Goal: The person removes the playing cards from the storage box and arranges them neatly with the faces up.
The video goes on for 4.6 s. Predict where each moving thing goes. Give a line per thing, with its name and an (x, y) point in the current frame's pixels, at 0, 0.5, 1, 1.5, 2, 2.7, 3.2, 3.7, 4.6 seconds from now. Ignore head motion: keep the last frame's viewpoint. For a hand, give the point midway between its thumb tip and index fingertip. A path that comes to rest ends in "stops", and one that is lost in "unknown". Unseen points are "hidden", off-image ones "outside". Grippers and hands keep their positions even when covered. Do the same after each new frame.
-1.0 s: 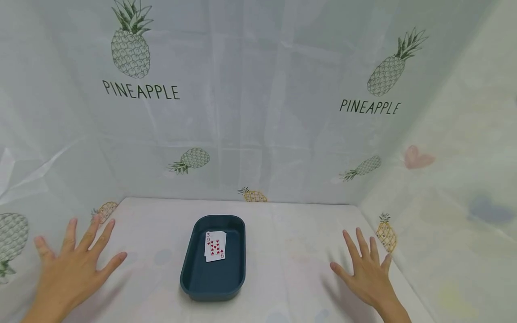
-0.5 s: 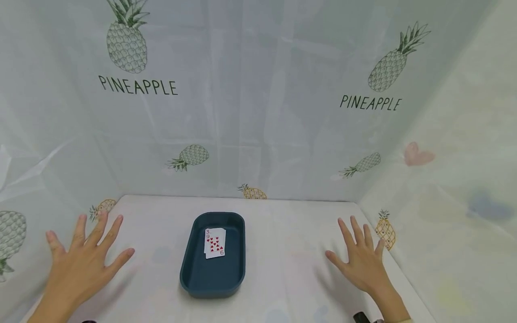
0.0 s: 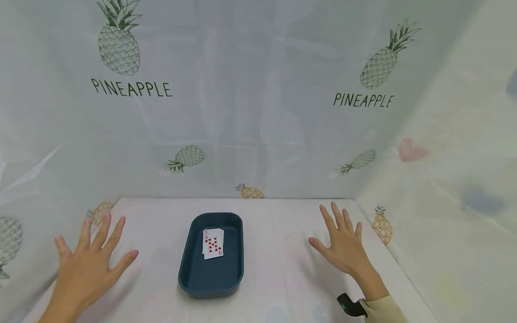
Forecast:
left hand: (127, 239) (139, 238) (156, 241) (162, 246) (177, 250) (186, 260) (187, 264) stops
right hand: (318, 224) (300, 214) (276, 208) (260, 204) (241, 200) (216, 212) (207, 227) (206, 238) (206, 247)

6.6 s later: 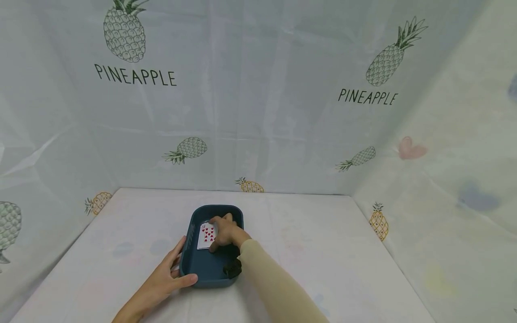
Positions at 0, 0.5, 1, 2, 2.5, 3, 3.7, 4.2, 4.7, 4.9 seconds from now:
ten of hearts playing card: (207, 236) (209, 229) (233, 221) (260, 228) stops
right hand: (208, 239) (209, 233) (233, 225) (261, 232) (260, 233) (260, 234) (260, 232) (260, 228) (261, 223) (256, 217)

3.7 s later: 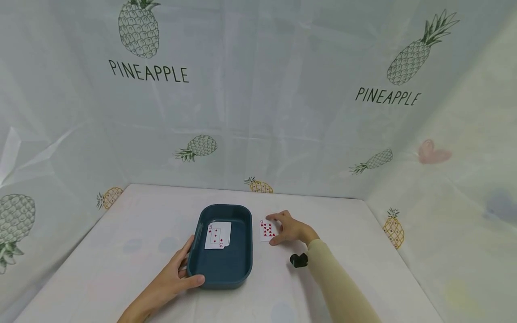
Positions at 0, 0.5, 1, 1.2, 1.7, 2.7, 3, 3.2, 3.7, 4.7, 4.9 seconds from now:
right hand: (269, 234) (269, 230) (270, 224) (266, 218) (231, 212) (213, 235) stops

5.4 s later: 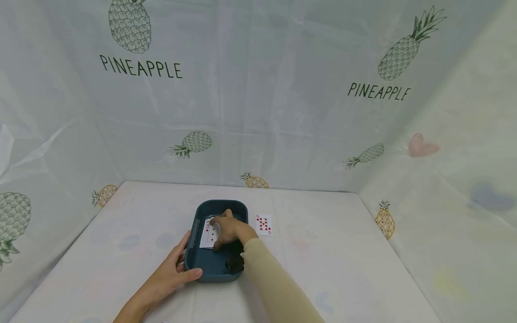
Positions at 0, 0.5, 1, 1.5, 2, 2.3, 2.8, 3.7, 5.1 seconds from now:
three of diamonds playing card: (209, 234) (211, 233) (211, 232) (211, 231) (219, 223) (233, 217) (274, 226) (282, 228) (279, 225)
right hand: (210, 239) (213, 236) (213, 236) (213, 235) (218, 225) (233, 220) (275, 229) (285, 232) (282, 229)

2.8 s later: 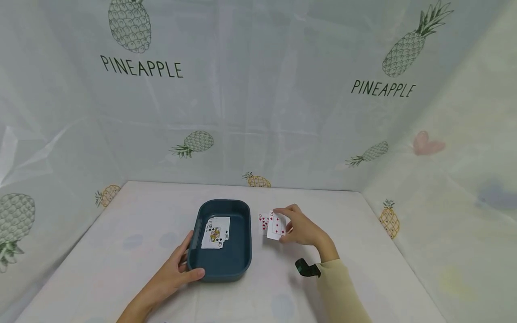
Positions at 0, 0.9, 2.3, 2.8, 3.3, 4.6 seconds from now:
right hand: (278, 228) (288, 232) (284, 229) (284, 229) (284, 229) (233, 206)

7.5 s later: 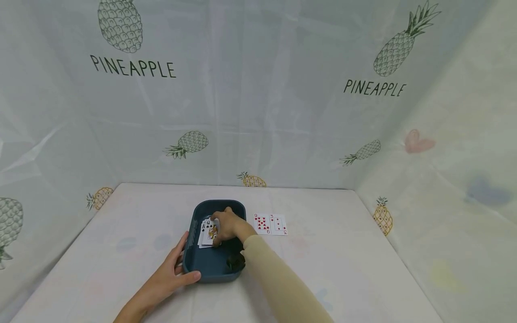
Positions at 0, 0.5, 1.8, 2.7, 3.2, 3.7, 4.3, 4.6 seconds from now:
queen of spades playing card: (209, 231) (214, 229) (296, 226) stops
right hand: (211, 235) (214, 232) (299, 230) stops

